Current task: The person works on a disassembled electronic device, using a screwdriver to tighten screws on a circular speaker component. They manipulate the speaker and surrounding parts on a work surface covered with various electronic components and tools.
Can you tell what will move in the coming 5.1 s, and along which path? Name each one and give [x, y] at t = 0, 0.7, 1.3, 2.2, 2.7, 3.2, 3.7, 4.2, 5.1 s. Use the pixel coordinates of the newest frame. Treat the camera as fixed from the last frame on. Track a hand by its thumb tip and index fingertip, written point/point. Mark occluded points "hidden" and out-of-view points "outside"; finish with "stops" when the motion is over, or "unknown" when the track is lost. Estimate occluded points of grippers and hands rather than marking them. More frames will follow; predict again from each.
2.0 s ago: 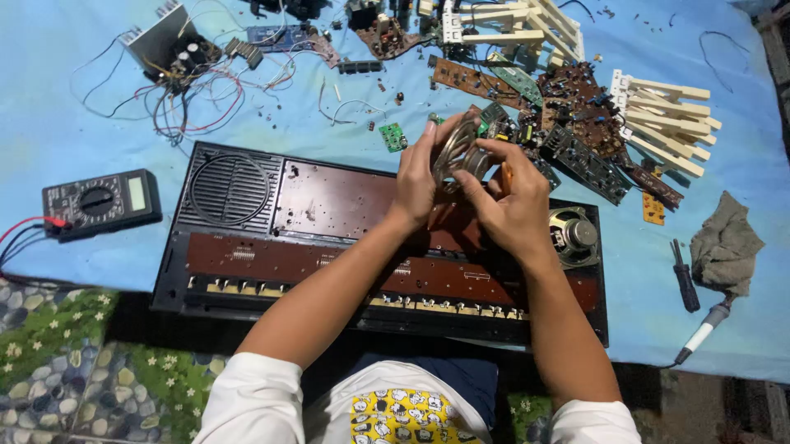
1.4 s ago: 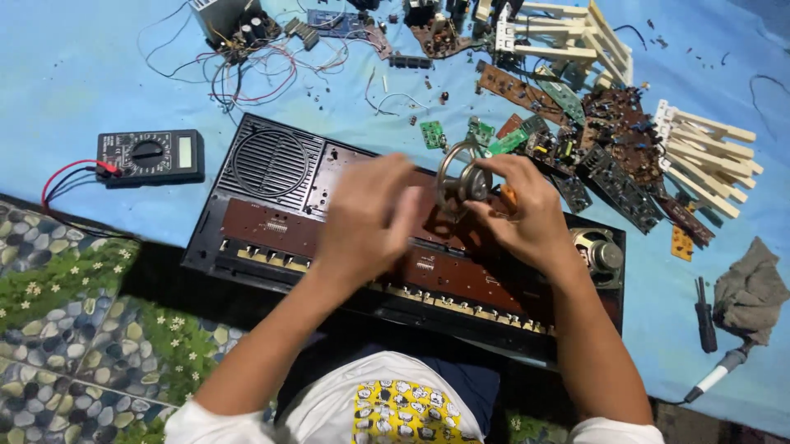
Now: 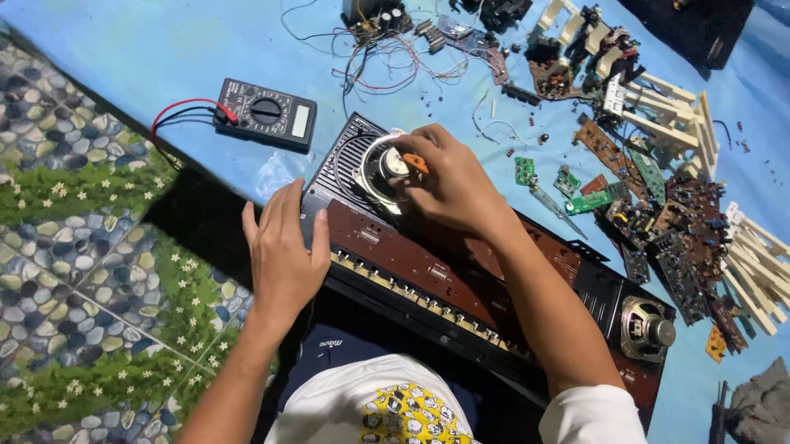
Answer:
round metal-framed speaker: [388, 170] [367, 175] [368, 174] [368, 167] [369, 167] [370, 167] [371, 169] [371, 166] [366, 164]
orange-handled paintbrush: [416, 163] [391, 167] [397, 171] [406, 176] stops
left hand: [322, 211]/[303, 181] [352, 210]/[337, 180] [354, 208]/[343, 189] [361, 200]/[350, 182] [361, 198]/[352, 184] [362, 198]/[354, 185] stops
right hand: [409, 192]/[396, 142] [378, 190]/[370, 147] [374, 188]/[372, 146] [374, 187]/[376, 153] [374, 184]/[378, 156] [375, 185]/[382, 159] [376, 185]/[382, 161] [377, 183]/[386, 160] [373, 178]/[382, 159]

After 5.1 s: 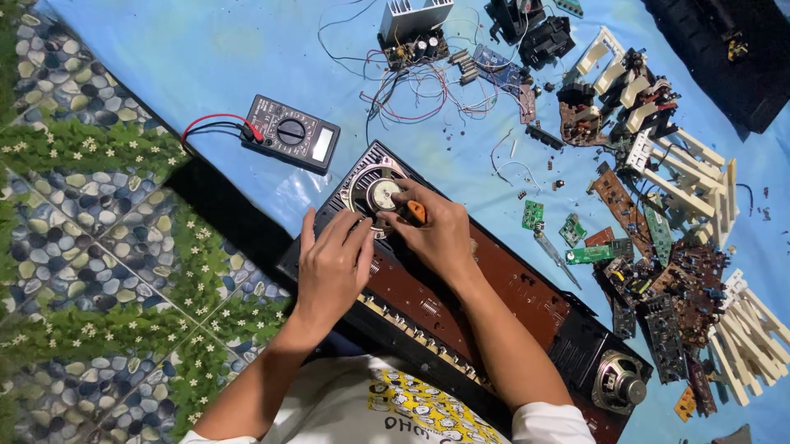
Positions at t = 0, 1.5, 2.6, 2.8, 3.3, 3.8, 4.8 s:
round metal-framed speaker: [380, 197] [412, 183] [390, 172] [384, 175] [372, 174] [362, 171] [357, 173]
orange-handled paintbrush: [416, 211] [698, 348] [679, 367] stops
slim clear-handled screwdriver: [554, 255] [554, 255] [543, 231] [538, 230] [550, 165] [457, 92] [378, 111]
left hand: [372, 231]/[370, 220] [411, 204]/[416, 162] [401, 204]/[404, 162] [400, 202]/[404, 155] [395, 202]/[398, 156] [389, 203]/[379, 154] [388, 206]/[372, 154]
right hand: [385, 211]/[397, 195] [682, 337]/[698, 334] [557, 253]/[563, 246] [551, 252]/[556, 240] [531, 193]/[541, 178] [456, 112]/[456, 97] [385, 133]/[386, 126]

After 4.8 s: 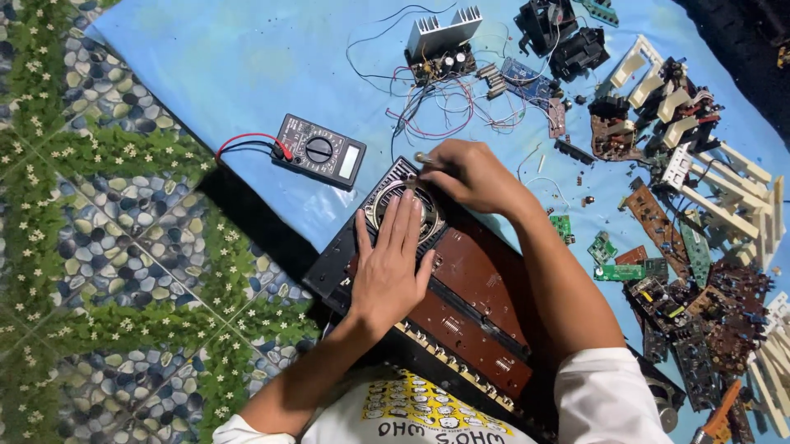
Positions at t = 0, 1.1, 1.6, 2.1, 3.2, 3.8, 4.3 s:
slim clear-handled screwdriver: [428, 160] [418, 166] [422, 163] [422, 163] [412, 160] [415, 179] [416, 177]
right hand: [433, 178]/[434, 171] [423, 177]/[425, 175] [425, 177]/[422, 172] [424, 178]/[425, 176] [423, 174]/[424, 170] stops

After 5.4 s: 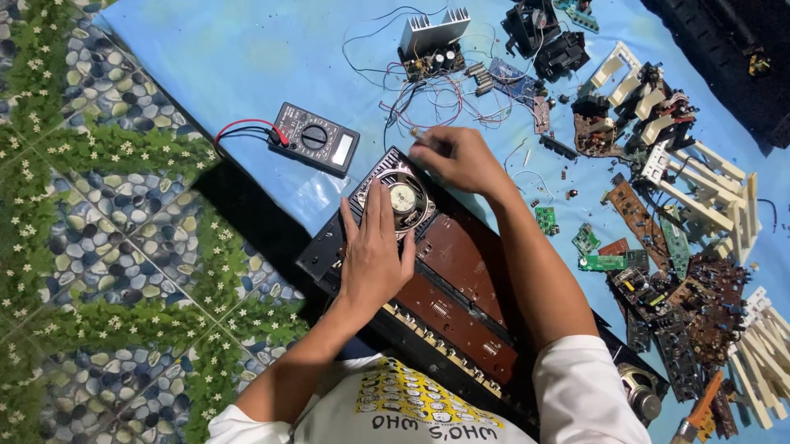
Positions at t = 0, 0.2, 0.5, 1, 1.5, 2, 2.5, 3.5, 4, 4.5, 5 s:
slim clear-handled screwdriver: [423, 137] [457, 119] [449, 135] [434, 146] [429, 147] [429, 147] [431, 145] [410, 145] [409, 143] [408, 140] hidden
right hand: [416, 157]/[422, 155] [442, 126]/[439, 124] [424, 142]/[427, 122] [413, 151]/[415, 137] [411, 153]/[412, 142] [410, 153]/[411, 143] [411, 151]/[413, 140] [403, 155]/[397, 126] [402, 146]/[395, 116] [400, 138]/[398, 110] [393, 144]/[392, 111]

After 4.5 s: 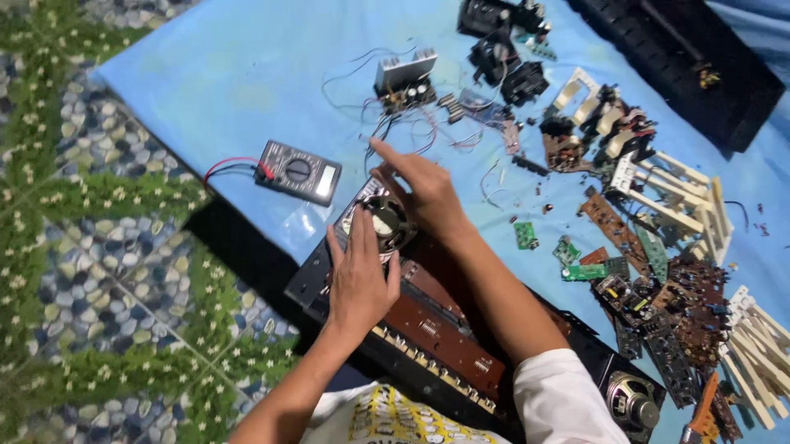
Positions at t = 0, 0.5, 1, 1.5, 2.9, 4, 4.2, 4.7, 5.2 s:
slim clear-handled screwdriver: [386, 169] hidden hidden hidden [394, 148] [394, 145] [394, 145] [392, 141] [401, 140]
left hand: [393, 252]/[368, 214] [398, 250]/[368, 212] [396, 253]/[366, 210] [394, 251]/[364, 205] [401, 241]/[374, 196] [401, 236]/[373, 191] stops
right hand: [379, 168]/[375, 143] [374, 174]/[370, 144] [383, 174]/[378, 145] [381, 170]/[383, 130] [385, 149]/[384, 118] [383, 144]/[380, 116] [384, 146]/[380, 119] [384, 143]/[382, 118] [388, 143]/[388, 108]

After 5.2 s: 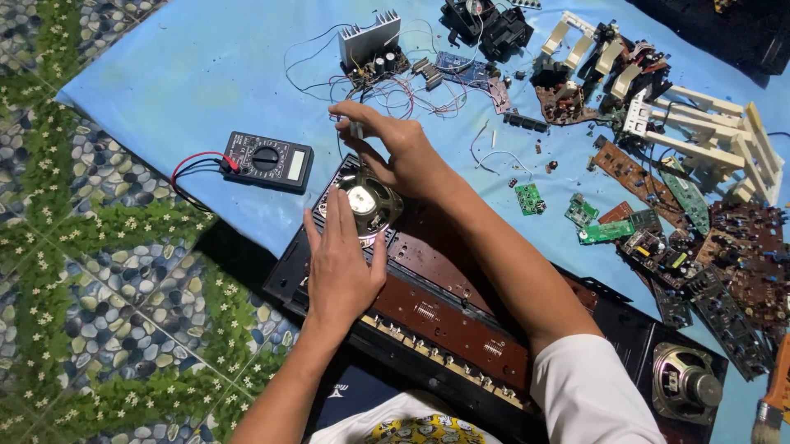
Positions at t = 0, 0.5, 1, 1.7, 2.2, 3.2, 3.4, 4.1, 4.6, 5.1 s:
slim clear-handled screwdriver: [355, 132] [358, 133] [454, 107] [429, 124] [419, 128] [416, 193] [417, 193] [424, 187] stops
right hand: [345, 139]/[331, 101] [344, 134]/[331, 103] [451, 111]/[447, 107] [426, 135]/[427, 129] [410, 140]/[417, 138] [412, 210]/[401, 200] stops

